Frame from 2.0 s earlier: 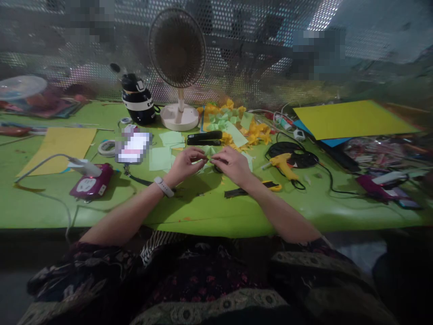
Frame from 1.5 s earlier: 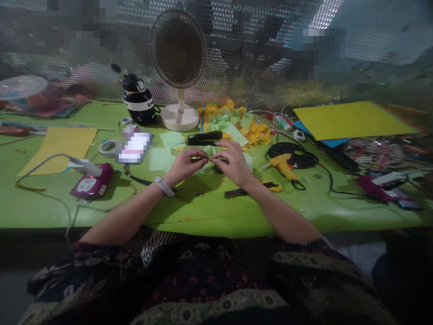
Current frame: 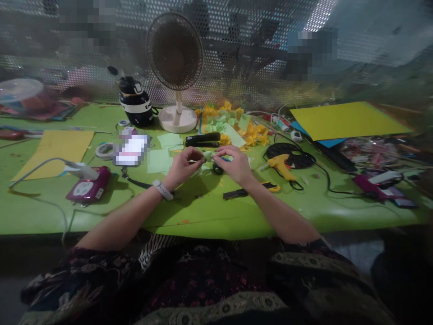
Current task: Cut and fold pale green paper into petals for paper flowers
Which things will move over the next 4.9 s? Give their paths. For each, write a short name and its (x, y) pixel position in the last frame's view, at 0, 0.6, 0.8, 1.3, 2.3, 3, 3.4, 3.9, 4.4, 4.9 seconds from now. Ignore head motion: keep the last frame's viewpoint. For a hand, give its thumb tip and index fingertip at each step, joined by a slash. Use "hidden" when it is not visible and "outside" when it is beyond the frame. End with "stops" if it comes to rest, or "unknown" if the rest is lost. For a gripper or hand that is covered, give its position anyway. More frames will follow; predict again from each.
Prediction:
right hand: (212, 156)/(216, 160) (212, 156)/(216, 160) (212, 156)/(216, 160) (213, 156)/(216, 160) (213, 156)/(217, 160) (213, 159)/(217, 152) (215, 159)/(215, 153) (215, 159)/(214, 153) (215, 160)/(213, 152) (217, 153)/(218, 151)

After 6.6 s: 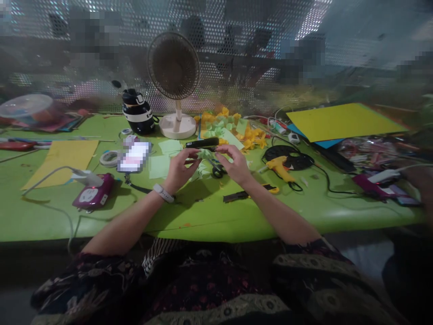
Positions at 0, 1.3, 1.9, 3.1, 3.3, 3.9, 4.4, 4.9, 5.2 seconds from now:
pale green paper flower: (206, 155) (204, 157) (214, 144) hidden hidden hidden hidden hidden hidden
pale green paper square: (170, 146) (170, 146) (170, 146) (170, 146) (170, 146) (169, 147) (172, 137) (189, 152) (195, 157)
left hand: (200, 160)/(199, 153) (206, 162)/(200, 165) (202, 156)/(198, 161) (162, 124)/(162, 131) (152, 120)/(154, 129) (156, 125)/(156, 133) (163, 134)/(165, 140) (188, 148)/(187, 147) (196, 151)/(199, 153)
right hand: (215, 154)/(214, 153) (212, 162)/(209, 165) (218, 155)/(221, 157) (194, 166)/(189, 165) (179, 168)/(176, 166) (173, 151)/(172, 148) (178, 136)/(173, 135) (193, 160)/(191, 159) (202, 155)/(205, 158)

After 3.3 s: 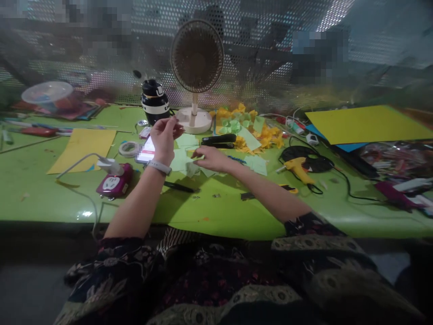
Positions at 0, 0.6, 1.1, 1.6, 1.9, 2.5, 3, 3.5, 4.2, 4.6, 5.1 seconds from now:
pale green paper square: (188, 141) (184, 141) (188, 131) (208, 147) (216, 152) (219, 154) (218, 154) (220, 153) (219, 152) (221, 151) (224, 150)
left hand: (174, 112)/(174, 122) (176, 118)/(175, 126) (180, 127)/(182, 134) (205, 143)/(205, 143) (216, 146)/(217, 148) (224, 156)/(222, 150) (224, 156)/(222, 151) (222, 154)/(219, 145) (221, 155)/(215, 144) (220, 156)/(214, 145) (190, 142)/(169, 122)
right hand: (195, 163)/(191, 160) (187, 146)/(186, 142) (193, 131)/(188, 130) (211, 155)/(208, 155) (222, 151)/(223, 155) (224, 151)/(226, 155) (224, 151)/(227, 156) (234, 143)/(234, 157) (226, 149)/(230, 160) (222, 153)/(227, 158) (218, 154)/(225, 159)

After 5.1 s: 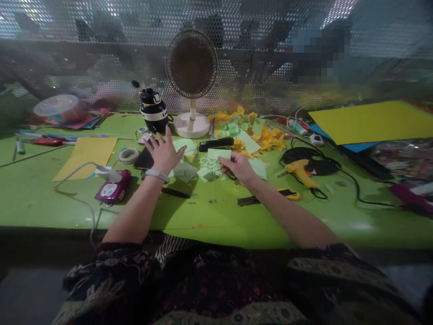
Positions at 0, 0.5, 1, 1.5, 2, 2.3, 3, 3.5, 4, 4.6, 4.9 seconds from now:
left hand: (187, 146)/(166, 128) (200, 142)/(198, 138) (214, 163)/(213, 162) (217, 163)/(213, 163) (215, 159)/(210, 162) (215, 158)/(209, 162) (214, 164)/(207, 167) (213, 158)/(208, 161) (216, 167)/(211, 168) (212, 161)/(203, 164) (209, 158)/(204, 160)
right hand: (214, 158)/(222, 163) (216, 156)/(222, 161) (213, 162)/(218, 162) (212, 164)/(218, 162) (215, 160)/(222, 163) (217, 154)/(224, 160) (214, 160)/(225, 164) (214, 158)/(223, 163) (212, 168)/(217, 168) (216, 167)/(220, 168) (216, 172)/(218, 173)

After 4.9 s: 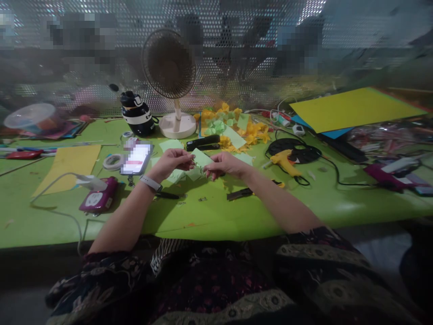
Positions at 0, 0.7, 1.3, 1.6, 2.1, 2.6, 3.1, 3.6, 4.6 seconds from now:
left hand: (196, 157)/(191, 160) (196, 149)/(192, 156) (198, 157)/(191, 160) (201, 160)/(193, 163) (204, 162)/(205, 163) (204, 162)/(207, 164) (202, 161)/(207, 163) (201, 161)/(207, 163) (205, 163)/(206, 169)
right hand: (203, 170)/(206, 171) (199, 169)/(202, 170) (205, 165)/(195, 164) (203, 163)/(196, 163) (201, 158)/(205, 160) (202, 157)/(208, 159) (201, 157)/(207, 160) (201, 158)/(207, 160) (202, 154)/(212, 162)

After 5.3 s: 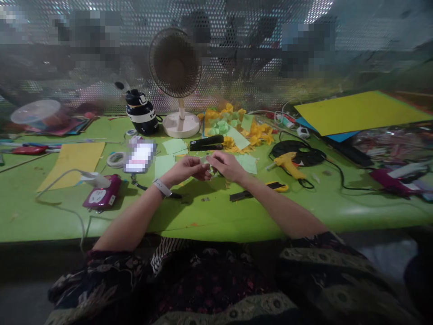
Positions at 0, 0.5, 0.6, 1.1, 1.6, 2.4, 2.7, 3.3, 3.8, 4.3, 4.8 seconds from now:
pale green paper square: (208, 166) (206, 163) (207, 162) (197, 150) (197, 149) (196, 146) stops
dark-handled scissors: hidden hidden hidden (220, 165) (218, 163) (211, 155) stops
left hand: (210, 166)/(207, 172) (206, 159)/(201, 165) (207, 157)/(201, 163) (200, 151)/(193, 155) (201, 153)/(194, 156) (198, 146)/(194, 152) stops
right hand: (203, 158)/(213, 166) (205, 161)/(212, 165) (205, 162)/(212, 166) (224, 166)/(227, 165) (226, 174)/(232, 173) (206, 163)/(216, 162) stops

